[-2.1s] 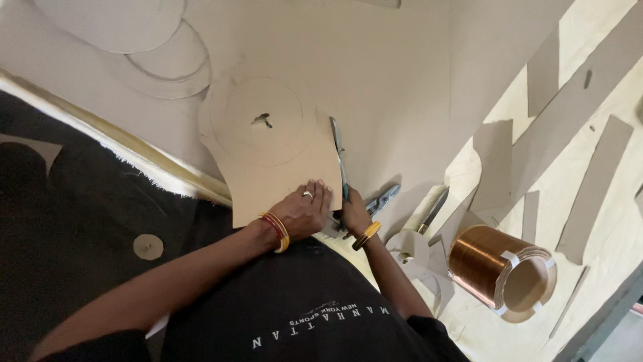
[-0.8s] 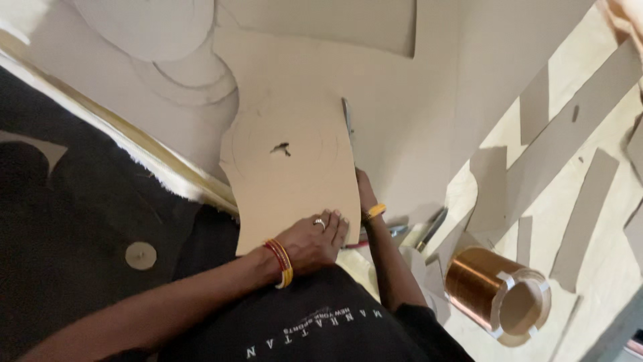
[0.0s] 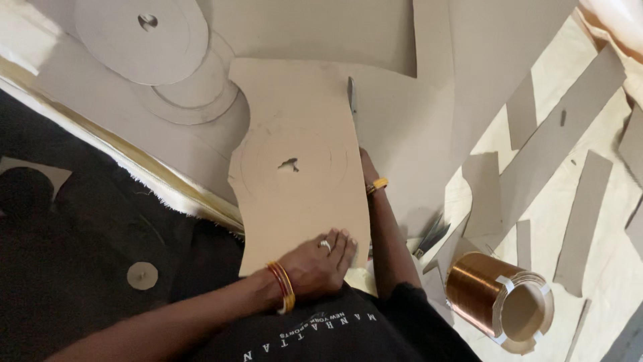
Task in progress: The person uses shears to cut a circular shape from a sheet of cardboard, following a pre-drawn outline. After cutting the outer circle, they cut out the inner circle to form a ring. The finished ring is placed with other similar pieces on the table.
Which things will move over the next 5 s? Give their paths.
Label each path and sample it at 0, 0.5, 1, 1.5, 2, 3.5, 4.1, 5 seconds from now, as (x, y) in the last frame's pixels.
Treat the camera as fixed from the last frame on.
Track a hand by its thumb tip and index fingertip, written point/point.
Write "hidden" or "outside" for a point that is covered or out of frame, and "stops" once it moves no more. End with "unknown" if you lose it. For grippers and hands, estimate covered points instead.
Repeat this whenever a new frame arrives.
cardboard piece with drawn circles and centre hole: (291, 166) (295, 174) (295, 98) (300, 97) outside outside outside (297, 28)
large teal-handled shears: (353, 103) (355, 99) (350, 180) (322, 238) (280, 213) (270, 145) (267, 144) (273, 166)
left hand: (339, 262)/(351, 238) (337, 270)/(350, 244) (341, 211)/(347, 172) (280, 60)/(259, 45) (262, 78)/(271, 73) (228, 95)/(237, 86) (222, 97)/(239, 77) (251, 120)/(266, 119)
right hand: (340, 156)/(339, 154) (345, 134)/(341, 125) (341, 192)/(337, 199) (306, 247)/(306, 261) (256, 226)/(258, 213) (223, 170)/(225, 146) (221, 163)/(220, 144) (227, 172)/(234, 154)

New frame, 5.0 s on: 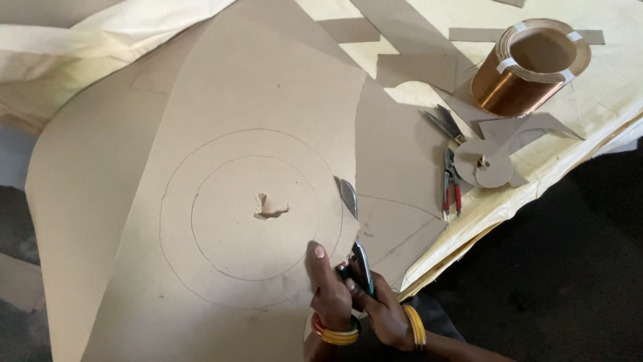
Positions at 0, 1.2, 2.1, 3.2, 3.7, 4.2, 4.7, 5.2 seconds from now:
cardboard piece with drawn circles and centre hole: (267, 208) (283, 203) (301, 206) (307, 217) (308, 222) (305, 224) (303, 235) (301, 195)
large teal-handled shears: (355, 246) (362, 233) (375, 228) (380, 228) (374, 226) (376, 225) (373, 225) (364, 223)
left hand: (316, 254)/(320, 242) (323, 272)/(319, 251) (324, 281)/(326, 260) (307, 281)/(317, 281) (312, 303)/(317, 279) (289, 303)/(302, 283) (293, 296)/(303, 308) (281, 273)/(282, 257)
right hand: (350, 282)/(341, 273) (359, 267)/(356, 274) (381, 267)/(380, 279) (386, 265)/(385, 270) (378, 262)/(374, 264) (381, 259)/(380, 266) (384, 263)/(378, 263) (362, 264)/(353, 262)

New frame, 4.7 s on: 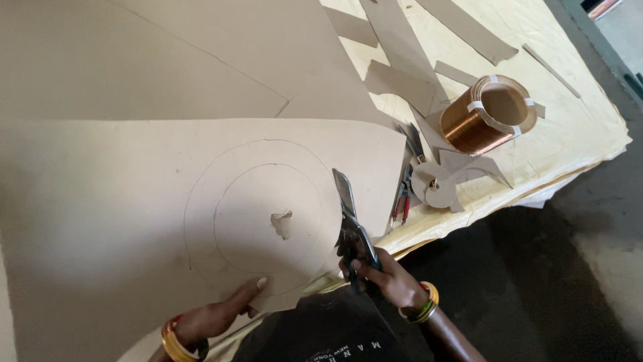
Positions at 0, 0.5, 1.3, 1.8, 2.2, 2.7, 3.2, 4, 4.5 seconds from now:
cardboard piece with drawn circles and centre hole: (280, 223) (282, 186) (259, 220) (259, 222) (253, 223) (265, 231) (265, 230) (272, 235) (271, 241)
large teal-handled shears: (352, 226) (346, 222) (340, 233) (336, 231) (334, 229) (343, 227) (344, 224) (352, 223) (351, 224)
left hand: (259, 282)/(264, 296) (244, 259)/(246, 244) (286, 248)/(295, 251) (281, 257)/(289, 261) (267, 258)/(280, 277) (278, 269)/(287, 282) (274, 270)/(282, 284) (270, 275)/(271, 282) (265, 279)/(260, 277)
right hand: (356, 264)/(348, 263) (337, 260)/(328, 258) (339, 272)/(327, 269) (332, 270)/(331, 275) (338, 269)/(332, 273) (344, 266)/(338, 270) (347, 262)/(341, 262) (351, 259)/(347, 260) (355, 260)/(348, 258)

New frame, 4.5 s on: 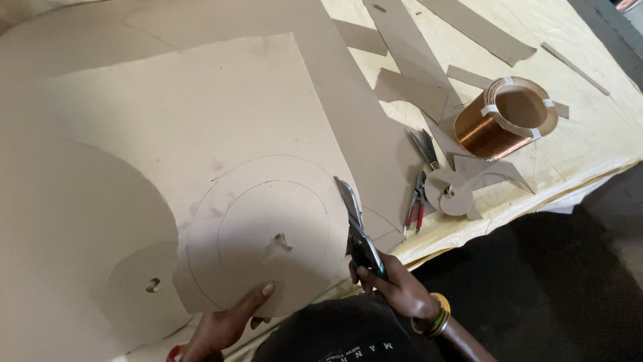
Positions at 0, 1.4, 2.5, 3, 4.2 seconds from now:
cardboard piece with drawn circles and centre hole: (277, 245) (274, 252) (259, 218) (257, 229) (250, 231)
large teal-handled shears: (358, 233) (360, 227) (345, 232) stops
left hand: (269, 284)/(264, 281) (251, 287)/(251, 288) (289, 262)/(296, 260) (283, 273)/(285, 263) (261, 278)/(267, 272)
right hand: (360, 271)/(353, 268) (361, 267)/(354, 263) (341, 269)/(334, 263) (339, 268)/(332, 268) (350, 269)/(340, 262)

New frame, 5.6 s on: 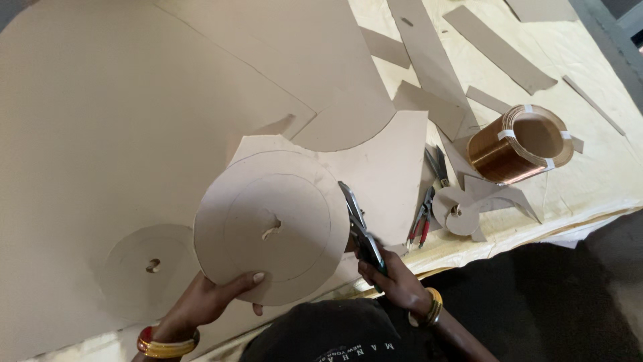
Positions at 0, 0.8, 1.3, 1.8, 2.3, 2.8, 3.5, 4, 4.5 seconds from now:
cardboard piece with drawn circles and centre hole: (271, 227) (234, 203) (235, 218) (235, 216) (242, 224) (246, 229) (260, 226) (258, 233) (266, 236)
large teal-handled shears: (362, 232) (334, 236) (337, 235) (339, 234) (342, 238) (344, 235) (356, 230) (353, 233) (359, 234)
left hand: (259, 277)/(265, 269) (259, 266)/(251, 256) (266, 274)/(264, 263) (256, 273)/(255, 262) (258, 280)/(257, 269) (256, 289)/(252, 277) (256, 286)/(257, 274) (247, 291)/(244, 278) (246, 288)/(237, 268)
right hand: (359, 264)/(356, 260) (328, 268)/(328, 267) (330, 269)/(330, 274) (339, 273)/(335, 256) (340, 271)/(334, 254) (345, 273)/(342, 241) (359, 266)/(356, 235) (355, 270)/(354, 264) (362, 269)/(356, 259)

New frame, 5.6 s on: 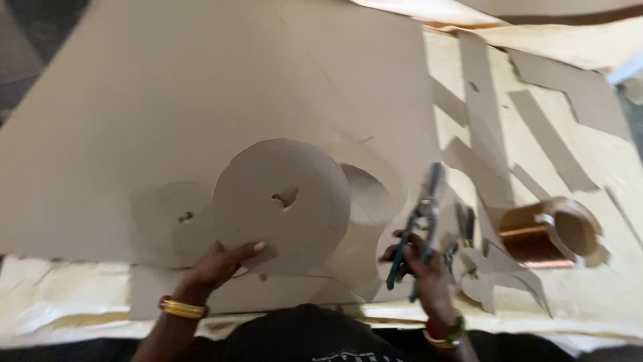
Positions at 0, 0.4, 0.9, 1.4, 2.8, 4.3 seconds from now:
cardboard piece with drawn circles and centre hole: (283, 203) (264, 205) (255, 223) (345, 235) (367, 243) (379, 235)
large teal-handled shears: (421, 226) (359, 243) (313, 190) stops
small red-handled snips: (451, 256) (451, 256) (451, 256) (407, 263) (357, 238) (353, 219)
left hand: (260, 244)/(263, 238) (240, 265)/(235, 241) (251, 279)/(243, 260) (302, 257)/(301, 247) (337, 229)/(324, 219) (347, 242)/(324, 233)
right hand: (407, 246)/(397, 236) (357, 257)/(345, 254) (356, 234)/(372, 219) (362, 252)/(365, 255) (390, 272)/(384, 266) (387, 292)/(382, 291)

